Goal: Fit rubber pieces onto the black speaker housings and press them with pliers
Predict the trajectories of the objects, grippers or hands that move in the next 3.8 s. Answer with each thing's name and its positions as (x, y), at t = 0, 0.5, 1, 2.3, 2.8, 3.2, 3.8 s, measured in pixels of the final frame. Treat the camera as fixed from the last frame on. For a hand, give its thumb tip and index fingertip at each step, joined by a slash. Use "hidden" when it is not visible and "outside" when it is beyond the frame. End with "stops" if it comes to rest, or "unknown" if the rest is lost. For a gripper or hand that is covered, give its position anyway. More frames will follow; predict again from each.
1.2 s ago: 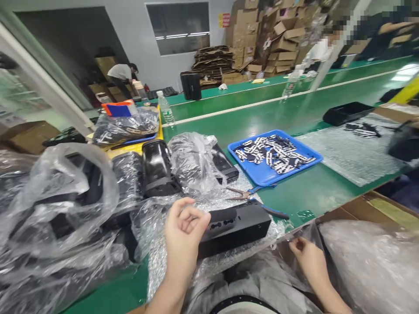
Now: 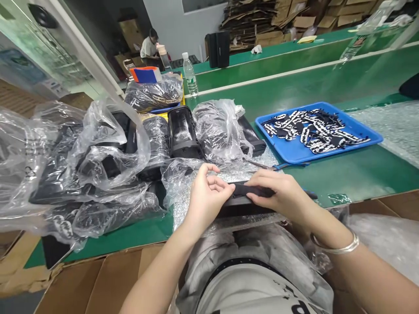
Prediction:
black speaker housing: (244, 199) (244, 191) (244, 193) (245, 196) (248, 200) (252, 210) (252, 208)
black rubber strip: (242, 188) (237, 176) (238, 177) (241, 180) (248, 200) (253, 217) (254, 218)
left hand: (235, 184)/(218, 173) (231, 173)/(220, 162) (230, 176)/(219, 164) (231, 178)/(221, 168) (233, 194)/(234, 197) (238, 212)/(243, 214) (240, 215)/(246, 218)
right hand: (247, 191)/(246, 191) (240, 181)/(240, 179) (243, 180)/(241, 179) (250, 175)/(257, 180) (259, 191)/(265, 199) (267, 208)/(271, 216) (265, 210)/(266, 214)

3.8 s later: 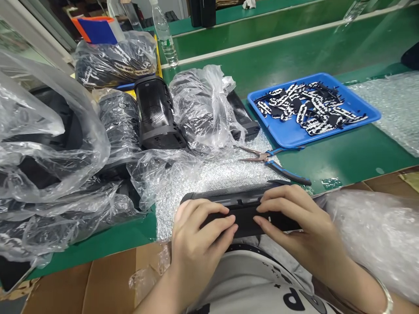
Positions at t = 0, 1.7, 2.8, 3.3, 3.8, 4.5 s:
black speaker housing: (244, 215) (239, 207) (252, 185) (244, 206) (234, 231) (239, 227)
black rubber strip: (245, 222) (242, 211) hidden hidden hidden hidden
left hand: (229, 219)/(237, 223) (225, 215)/(230, 212) unknown
right hand: (258, 211)/(261, 217) (261, 215)/(257, 205) (245, 197)/(252, 198) (280, 175)/(283, 156) (272, 169)/(277, 167) unknown

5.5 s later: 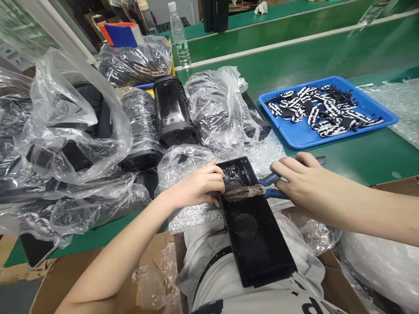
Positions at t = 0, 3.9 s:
black speaker housing: (252, 222) (293, 171)
left hand: (221, 202)/(220, 200) (268, 177)/(261, 185)
right hand: (297, 194)/(291, 198) (316, 170)/(305, 166)

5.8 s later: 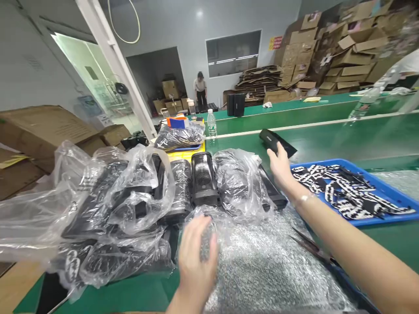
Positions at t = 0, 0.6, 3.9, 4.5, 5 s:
black speaker housing: (278, 143) (323, 158) stops
black speaker housing: (204, 178) (203, 175) hidden hidden (255, 268)
left hand: (212, 232)/(211, 215) (203, 191)/(198, 176) unknown
right hand: (263, 146)/(259, 137) (211, 186)/(203, 176) unknown

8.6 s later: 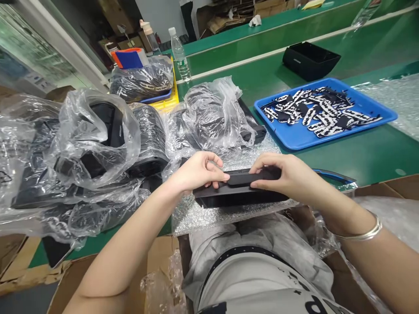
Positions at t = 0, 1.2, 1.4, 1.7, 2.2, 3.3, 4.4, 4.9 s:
black speaker housing: (241, 189) (245, 189) (247, 189) (250, 199) (251, 206) (248, 205) (243, 186) (254, 221)
blue-handled pliers: (314, 174) (314, 174) (314, 174) (314, 174) (314, 174) (314, 174) (305, 174) (267, 192)
black rubber strip: (241, 180) (244, 177) (246, 187) (250, 199) (251, 205) (248, 204) hidden hidden
left hand: (231, 180)/(222, 170) (232, 177)/(226, 174) (231, 186)/(234, 186) (237, 200)/(240, 201) (237, 203)/(241, 203) (235, 202)/(239, 199) (218, 193)/(225, 163) (233, 222)/(214, 185)
right hand: (251, 182)/(253, 179) (251, 170)/(258, 176) (255, 178)/(263, 185) (264, 191)/(269, 198) (264, 196)/(271, 203) (259, 199)/(257, 198) (312, 182)/(314, 175) (301, 190)/(289, 195)

